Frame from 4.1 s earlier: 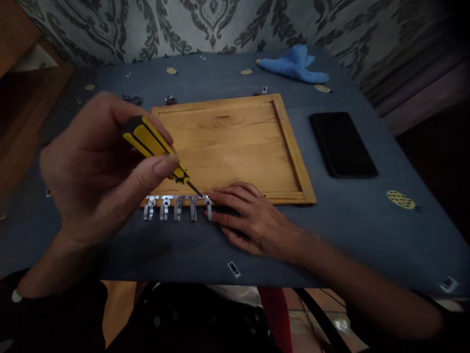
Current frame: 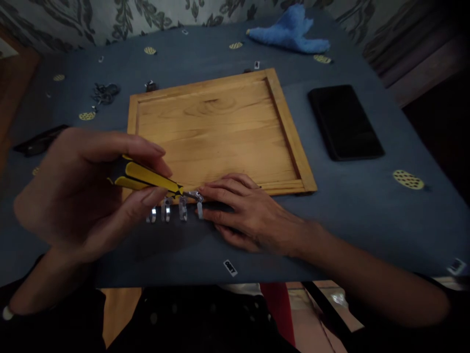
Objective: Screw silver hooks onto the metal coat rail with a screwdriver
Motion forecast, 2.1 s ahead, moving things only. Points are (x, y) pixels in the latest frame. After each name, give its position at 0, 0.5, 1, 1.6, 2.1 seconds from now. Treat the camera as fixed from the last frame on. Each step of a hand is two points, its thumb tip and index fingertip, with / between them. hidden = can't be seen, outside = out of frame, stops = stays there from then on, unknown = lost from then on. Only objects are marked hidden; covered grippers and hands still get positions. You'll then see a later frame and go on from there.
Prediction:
yellow and black screwdriver: hidden (155, 178) (149, 184) (159, 183) (163, 190)

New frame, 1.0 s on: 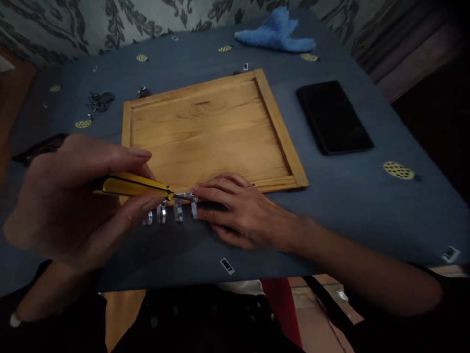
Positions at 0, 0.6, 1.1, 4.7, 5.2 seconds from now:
yellow and black screwdriver: (138, 186) (147, 185) (149, 191) (149, 191) (154, 197)
left hand: (156, 203)/(152, 162) (168, 194)/(161, 150) (179, 197)/(185, 168) (168, 194)/(156, 155) unknown

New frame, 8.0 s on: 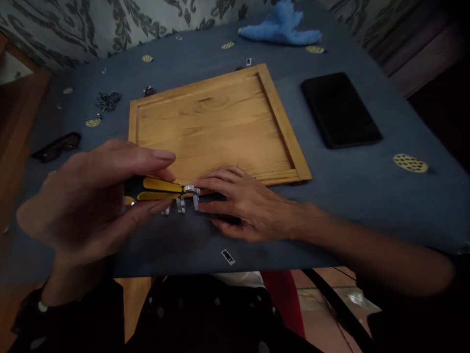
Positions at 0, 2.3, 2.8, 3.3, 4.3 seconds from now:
yellow and black screwdriver: (159, 188) (149, 180) (162, 180) (158, 179) (150, 178)
left hand: (165, 196)/(166, 154) (159, 187)/(161, 148) (182, 187)/(181, 142) unknown

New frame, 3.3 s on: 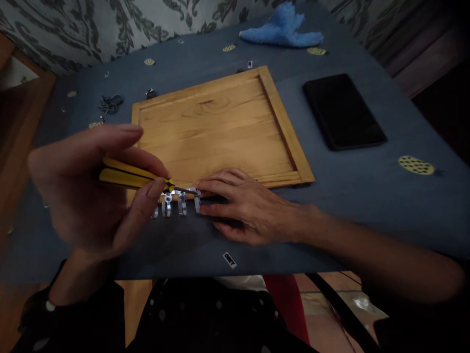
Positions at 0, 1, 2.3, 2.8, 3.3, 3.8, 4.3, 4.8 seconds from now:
yellow and black screwdriver: (160, 182) (152, 181) (161, 189) (162, 187) (146, 177) (158, 180) (161, 184) (162, 178)

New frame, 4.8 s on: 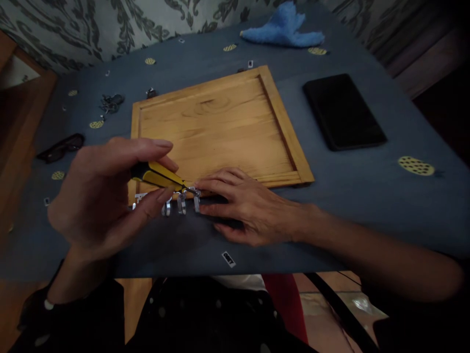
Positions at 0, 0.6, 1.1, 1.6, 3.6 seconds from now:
yellow and black screwdriver: (162, 176) (161, 184) (158, 179) (154, 174) (153, 172)
left hand: (174, 193)/(174, 146) (173, 196)/(182, 158) unknown

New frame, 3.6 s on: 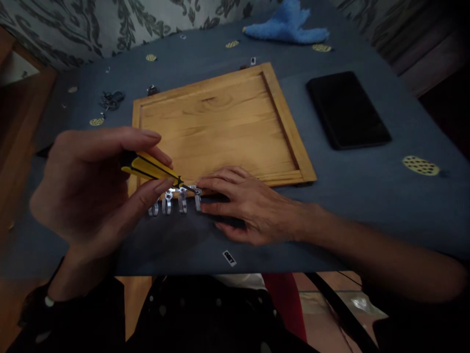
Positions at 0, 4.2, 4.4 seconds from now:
yellow and black screwdriver: (154, 170) hidden (162, 188)

